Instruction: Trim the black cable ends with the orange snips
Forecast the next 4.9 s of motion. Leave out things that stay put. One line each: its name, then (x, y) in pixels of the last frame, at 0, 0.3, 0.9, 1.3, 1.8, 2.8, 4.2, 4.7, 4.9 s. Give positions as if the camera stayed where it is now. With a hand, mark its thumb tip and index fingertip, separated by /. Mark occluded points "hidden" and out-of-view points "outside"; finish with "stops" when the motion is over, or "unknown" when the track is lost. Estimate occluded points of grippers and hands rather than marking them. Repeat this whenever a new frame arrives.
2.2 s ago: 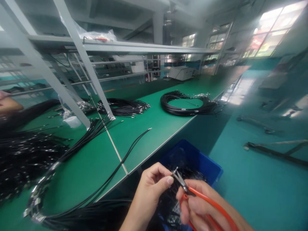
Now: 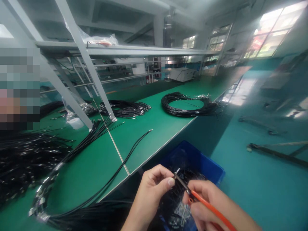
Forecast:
orange-handled snips: (198, 198) (211, 193) (225, 182) (213, 178) (212, 171) (208, 174) (197, 174) (199, 173) (198, 178)
black cable with metal tip: (174, 176) (174, 175) (165, 175) hidden hidden hidden hidden hidden hidden
black cable with metal tip: (138, 141) (138, 141) (138, 141) (138, 141) (148, 132) (202, 172) (180, 176) (182, 170) (180, 169)
left hand: (176, 179)/(174, 183) (175, 177)/(173, 180) (162, 167)/(163, 169) (137, 144)/(134, 141) (146, 137)/(146, 133) (192, 179)/(187, 185) (181, 179)/(179, 178) (182, 176)/(175, 184) (179, 175)/(173, 182)
right hand: (188, 210)/(185, 204) (192, 199)/(193, 193) (208, 179)/(207, 172) (201, 177)/(197, 170) (197, 165)/(198, 160) (193, 166)/(198, 159) (185, 169)/(186, 162) (182, 165)/(189, 157) (183, 168)/(189, 160)

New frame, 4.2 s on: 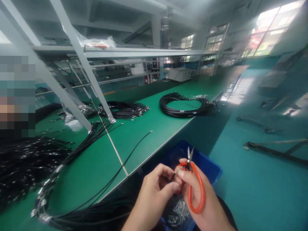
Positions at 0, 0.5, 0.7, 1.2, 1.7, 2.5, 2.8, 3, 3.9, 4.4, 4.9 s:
orange-handled snips: (192, 175) (193, 173) (192, 178) (181, 182) (180, 191) (183, 191) (182, 188) (182, 188) (192, 182) (190, 193) (189, 189)
black cable with metal tip: (173, 177) (174, 172) (172, 171) (169, 170) (167, 165) (167, 163) (169, 165) (170, 164) (177, 173) (168, 171) (169, 171)
left hand: (177, 180)/(175, 178) (177, 176)/(171, 184) (175, 175)/(169, 182) (170, 173)/(166, 179) (167, 169)/(165, 170) (166, 168)/(165, 169) (169, 169)/(168, 171) (169, 169)/(168, 171) (174, 178)/(175, 183) (170, 175)/(166, 177) (170, 176)/(167, 179)
right hand: (181, 169)/(182, 163) (177, 166)/(184, 158) (179, 169)/(185, 161) (180, 178)/(175, 171) (168, 196)/(167, 191) (171, 192)/(171, 191) (169, 187)/(171, 187) (168, 189)/(170, 188) (175, 173)/(183, 165) (185, 203)/(177, 194) (182, 190)/(176, 190)

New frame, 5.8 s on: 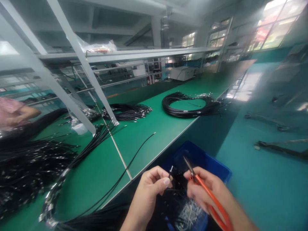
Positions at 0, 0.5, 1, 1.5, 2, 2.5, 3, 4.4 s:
orange-handled snips: (201, 184) (193, 180) (196, 182) (195, 198) (192, 196) (193, 181) (194, 184) (191, 184)
black cable with metal tip: (170, 176) (177, 185) (173, 179) (171, 177) (170, 177) (176, 186) (175, 185) (174, 181)
left hand: (171, 180)/(169, 182) (178, 188)/(175, 191) (174, 183)/(172, 189) (172, 180)/(170, 185) (171, 180)/(171, 184) (177, 189)/(175, 195) (176, 186)/(174, 193) (171, 185)/(175, 193)
right hand: (186, 185)/(185, 176) (179, 177)/(181, 165) (181, 178)/(184, 166) (190, 206)/(181, 201) (180, 205)/(180, 190) (177, 178)/(180, 168) (178, 178)/(181, 168) (177, 175)/(183, 166)

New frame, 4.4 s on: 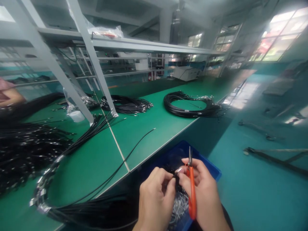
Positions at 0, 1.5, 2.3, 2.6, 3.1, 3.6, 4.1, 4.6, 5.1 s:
orange-handled snips: (192, 180) (191, 186) (209, 167) (208, 172) (203, 180) (191, 183) (192, 181) (192, 180) (198, 179)
black cable with metal tip: (174, 176) (166, 167) hidden hidden hidden hidden hidden hidden hidden
black cable with metal tip: (141, 141) (141, 141) (164, 134) (192, 171) (187, 183) (182, 179) (179, 178) (178, 175) (177, 175)
left hand: (171, 179)/(174, 187) (168, 172)/(168, 177) (163, 137)/(163, 136) (187, 174)/(184, 182) (185, 184)/(182, 191) (183, 176)/(179, 182) (178, 175)/(177, 177) (168, 177)/(179, 175) (177, 181)/(176, 186)
right hand: (178, 169)/(184, 162) (180, 190)/(179, 184) (196, 164)/(194, 159) (194, 166)/(197, 157) (188, 173)/(193, 164) (179, 176)/(183, 169) (181, 175)/(182, 167) (182, 171)/(182, 166) (183, 170)/(189, 162)

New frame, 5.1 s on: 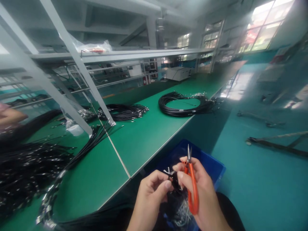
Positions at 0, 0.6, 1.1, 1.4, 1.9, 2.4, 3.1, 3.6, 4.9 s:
orange-handled snips: (191, 176) (180, 185) (178, 191) (177, 194) (184, 193) (181, 193) (195, 179) (192, 182) (184, 191)
black cable with metal tip: (170, 175) (169, 175) (161, 170) (165, 171) (164, 169) (167, 171) (179, 177) (175, 177) (163, 176)
left hand: (173, 181)/(173, 186) (171, 180)/(170, 186) (163, 173)/(164, 175) (166, 176)/(167, 177) (166, 173)/(166, 174) (169, 175)/(169, 177) (174, 180)/(177, 188) (173, 180)/(175, 189) (167, 180)/(163, 182)
right hand: (177, 170)/(183, 161) (178, 181)/(173, 174) unknown

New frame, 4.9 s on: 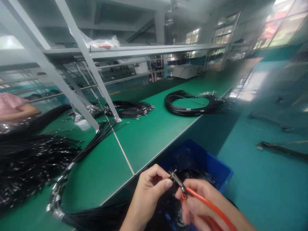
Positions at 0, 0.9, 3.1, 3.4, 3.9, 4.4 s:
orange-handled snips: (192, 195) (220, 185) (221, 197) (243, 175) (304, 114) hidden
bundle of black cables with white labels: (56, 199) (56, 199) (80, 174) (101, 81) hidden (233, 99)
left hand: (173, 181)/(169, 183) (138, 221)/(145, 191) (105, 166)/(104, 187) unknown
right hand: (185, 201)/(179, 196) (208, 178)/(205, 172) (211, 178)/(202, 177) (201, 176)/(193, 165) outside/(278, 92) unknown

